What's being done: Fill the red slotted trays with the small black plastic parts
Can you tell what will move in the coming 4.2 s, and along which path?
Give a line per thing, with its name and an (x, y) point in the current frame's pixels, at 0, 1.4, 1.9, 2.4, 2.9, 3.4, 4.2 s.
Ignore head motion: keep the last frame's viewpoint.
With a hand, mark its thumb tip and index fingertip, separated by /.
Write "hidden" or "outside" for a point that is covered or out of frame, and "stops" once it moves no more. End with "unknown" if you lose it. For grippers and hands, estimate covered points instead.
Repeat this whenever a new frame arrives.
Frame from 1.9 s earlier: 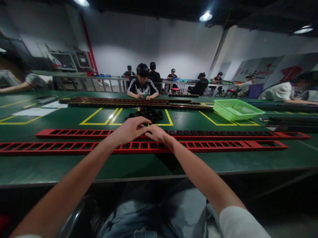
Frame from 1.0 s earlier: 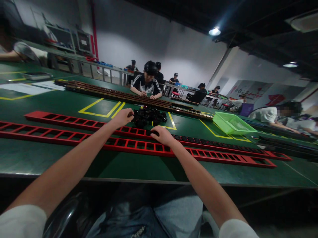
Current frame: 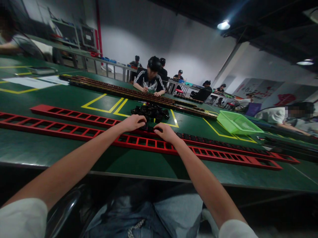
small black plastic part: hidden hidden hidden hidden hidden (135, 119) (142, 123)
left hand: (144, 123)/(146, 123) (143, 132)/(145, 126) (142, 134)/(143, 129) (144, 126)/(144, 124) (139, 123)/(135, 123) (137, 121)/(135, 119) (142, 127)/(144, 120)
right hand: (155, 130)/(153, 130) (161, 138)/(157, 128) (160, 132)/(157, 126) (157, 131)/(156, 132) stops

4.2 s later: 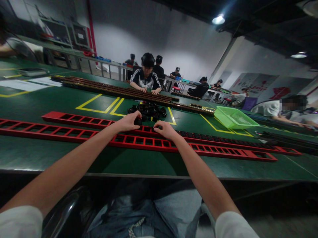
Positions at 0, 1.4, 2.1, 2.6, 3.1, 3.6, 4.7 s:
small black plastic part: (138, 122) (139, 124) (141, 123) (146, 125) (148, 127) stops
left hand: (139, 126)/(141, 119) (137, 129)/(145, 124) (142, 130)/(145, 121) (147, 130)/(151, 122) (148, 130)/(153, 123) (148, 128)/(148, 127) (136, 121)/(137, 114)

